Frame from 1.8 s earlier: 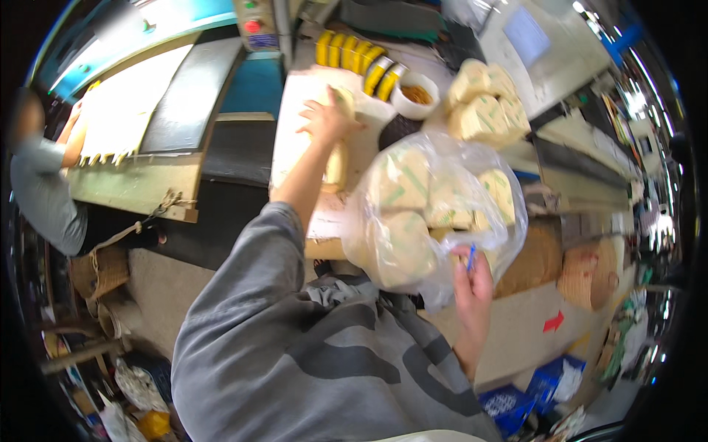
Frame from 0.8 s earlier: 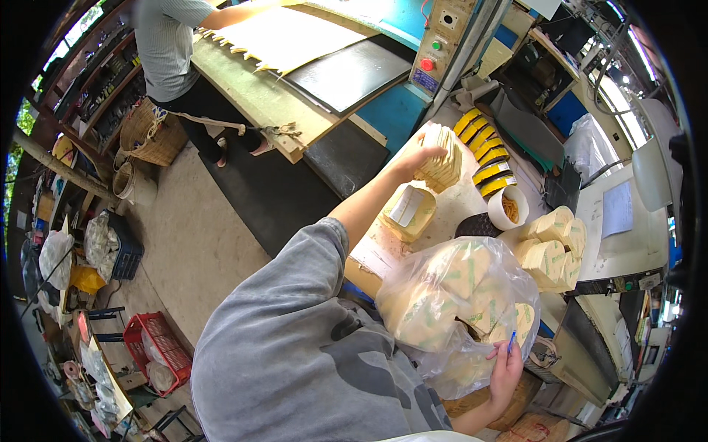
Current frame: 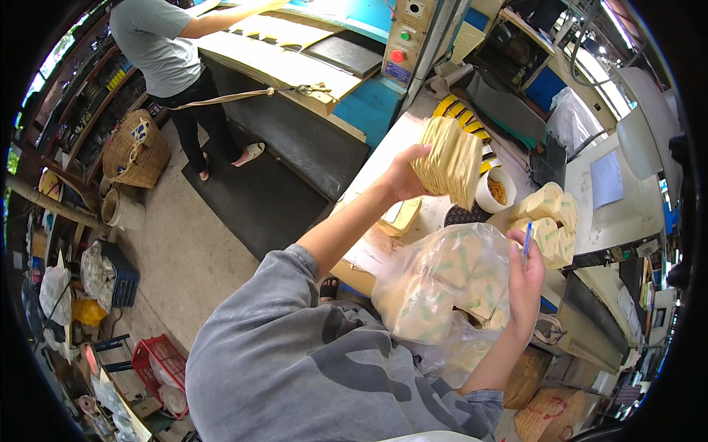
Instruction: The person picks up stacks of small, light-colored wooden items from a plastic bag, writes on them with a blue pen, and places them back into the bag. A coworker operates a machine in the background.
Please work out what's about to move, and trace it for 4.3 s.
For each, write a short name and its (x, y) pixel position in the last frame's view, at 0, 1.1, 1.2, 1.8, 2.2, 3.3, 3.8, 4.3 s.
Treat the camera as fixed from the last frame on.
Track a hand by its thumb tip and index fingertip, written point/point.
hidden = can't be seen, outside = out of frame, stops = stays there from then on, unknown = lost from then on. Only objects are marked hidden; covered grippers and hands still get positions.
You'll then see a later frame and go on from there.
blue pen: (527, 241) (392, 268) (392, 272) (377, 272) (371, 271) hidden hidden (387, 252)
banded stack of cream pieces with green print: (449, 161) (365, 261) (366, 264) (354, 264) (346, 264) (332, 248) (345, 241) (359, 242)
right hand: (515, 244)/(514, 233) (365, 275)/(394, 255) (365, 276)/(393, 257) (352, 278)/(382, 263) (345, 277)/(376, 260) (369, 247)/(349, 242) (378, 242)/(359, 246) (377, 249)/(368, 248)

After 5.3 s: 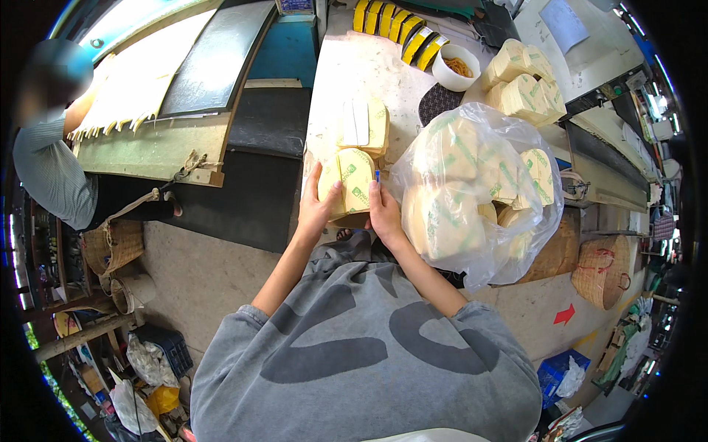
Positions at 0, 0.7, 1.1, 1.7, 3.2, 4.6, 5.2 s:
left hand: (338, 182)/(322, 166) (335, 182)/(324, 166) (331, 181)/(323, 163) (328, 179)/(322, 161) (342, 193)/(330, 167) (337, 196)/(323, 168) (320, 194)/(324, 171)
right hand: (372, 182)/(362, 189) (370, 183)/(366, 190) (366, 183)/(363, 192) (365, 180)/(360, 186) (391, 185)/(381, 189) (380, 190)/(373, 191) (366, 185)/(364, 200)

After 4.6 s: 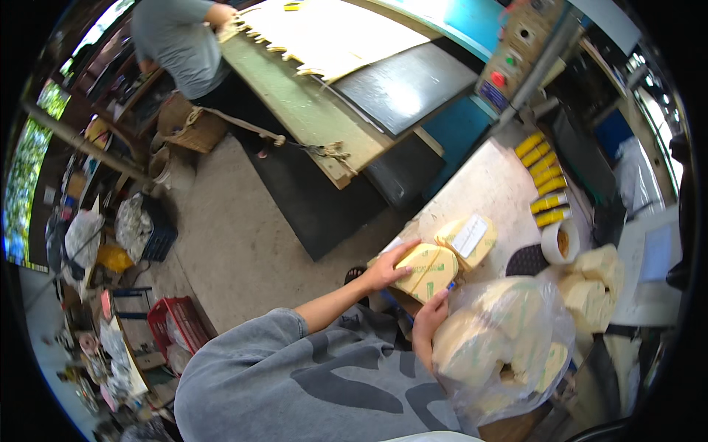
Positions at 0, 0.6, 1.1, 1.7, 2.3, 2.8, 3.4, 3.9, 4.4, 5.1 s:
blue pen: (449, 287) (442, 281) (449, 286) (458, 287) (454, 285) (452, 285) (457, 282) (525, 326) (514, 315) (505, 314)
left hand: (413, 271)/(418, 240) (401, 257)/(416, 241) (408, 266)/(419, 244) (418, 267)/(430, 244) (417, 266)/(428, 244) (415, 267)/(427, 243) (404, 258)/(416, 237) (416, 267)/(428, 243) (415, 266)/(428, 244) (424, 271)/(413, 254)
right hand: (443, 290)/(435, 285) (438, 280)/(425, 287) (442, 287)/(430, 285) (451, 287)/(441, 283) (449, 287)/(436, 286) (447, 288)/(438, 283) (453, 290)/(462, 279) (519, 328)/(537, 314) (512, 322)/(527, 305) (504, 322)/(518, 309)

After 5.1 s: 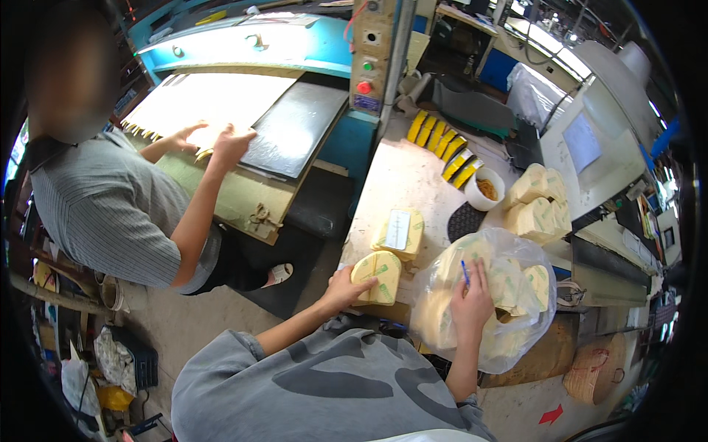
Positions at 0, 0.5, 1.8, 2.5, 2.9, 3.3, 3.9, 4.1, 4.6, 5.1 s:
blue pen: (465, 274) (529, 308) (537, 346) (509, 336) (511, 348) (549, 346) (526, 335) (519, 331) (538, 304) (580, 339)
banded stack of cream pieces with green print: (376, 277) (380, 279) (515, 345) (500, 324) (500, 331) stops
clear plastic bag of cream stacks: (485, 298) (485, 298) (485, 295) (487, 295) (479, 298) (490, 302) (480, 297) (475, 295) (475, 298) (503, 302)
left hand: (376, 279)/(361, 271) (376, 278)/(355, 262) (452, 336)/(461, 343) (464, 357)/(479, 356) (431, 261)/(440, 248) (393, 226)/(378, 218) (395, 236)/(369, 222) (385, 234)/(373, 224) (375, 243)/(375, 227) (388, 239)/(374, 227)
right hand: (467, 281)/(474, 264) (522, 307)/(514, 301) (528, 351)/(521, 340) (500, 330)/(499, 324) (505, 349)/(515, 339) (542, 341)/(545, 338) (509, 327)/(498, 331) (514, 330)/(522, 329) (534, 307)/(554, 295) (574, 338)/(571, 329)

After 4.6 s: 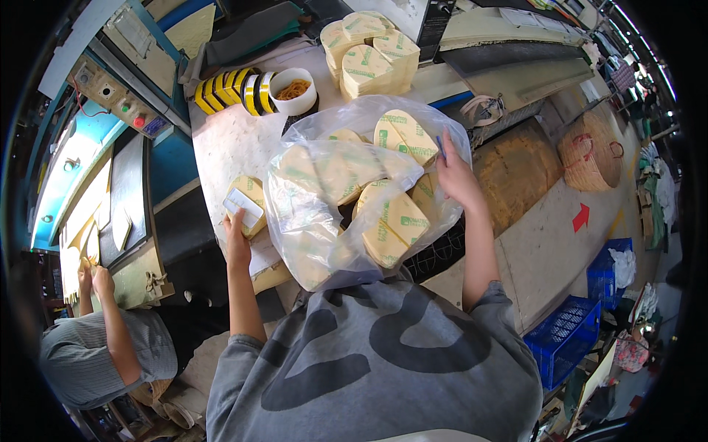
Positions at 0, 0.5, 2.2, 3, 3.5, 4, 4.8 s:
blue pen: (441, 149) (513, 161) (90, 105) (115, 33) (110, 32) (104, 36) (263, 34)
stack of cream pieces with white label: (246, 206) (248, 206) (254, 214) (257, 218) (256, 217) stops
clear plastic bag of cream stacks: (367, 192) (372, 186) (289, 191) stops
left hand: (245, 220)/(238, 207) (243, 212)/(236, 208) (266, 219)/(245, 216) (272, 226)/(250, 221) (272, 227)/(249, 221) (271, 227)/(249, 221) (269, 224)/(245, 217)
right hand: (438, 156)/(454, 126) (501, 165)/(489, 157) (79, 121)/(110, 107) (89, 41)/(100, 29) (90, 38)/(90, 25) (87, 38)/(89, 33) (267, 50)/(268, 55)

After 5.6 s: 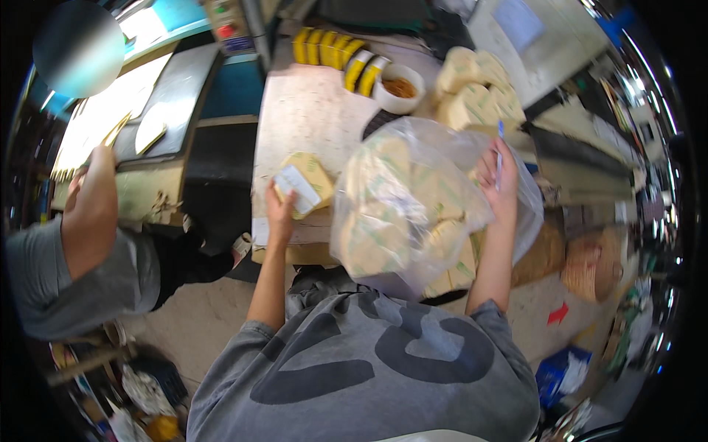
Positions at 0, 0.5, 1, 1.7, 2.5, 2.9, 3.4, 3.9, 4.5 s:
blue pen: (499, 152) (499, 156) (500, 155) (505, 156) (499, 147) (500, 152) (566, 237) hidden hidden
banded stack of cream pieces with green print: (448, 256) (448, 256) (448, 256) (448, 256) (448, 256) (448, 256) (448, 256) (448, 256) (397, 225)
clear plastic bag of cream stacks: (426, 208) (432, 212) (432, 211) (426, 206) (423, 201) (425, 202) (432, 214) (429, 216) (399, 183)
left hand: (292, 189)/(278, 176) (287, 187)/(276, 173) (288, 187)/(277, 174) (293, 180)/(287, 171) (291, 180)/(284, 172) (293, 181)/(283, 174) (300, 243)/(294, 228) (341, 242)/(344, 236) (287, 171)/(301, 172)
right hand: (500, 141)/(494, 149) (501, 141)/(493, 149) (500, 141)/(493, 149) (506, 140)/(499, 149) (500, 137)/(492, 146) (507, 142)/(495, 148) (551, 241)/(548, 235) (489, 227)/(486, 221) (442, 214)/(440, 210)

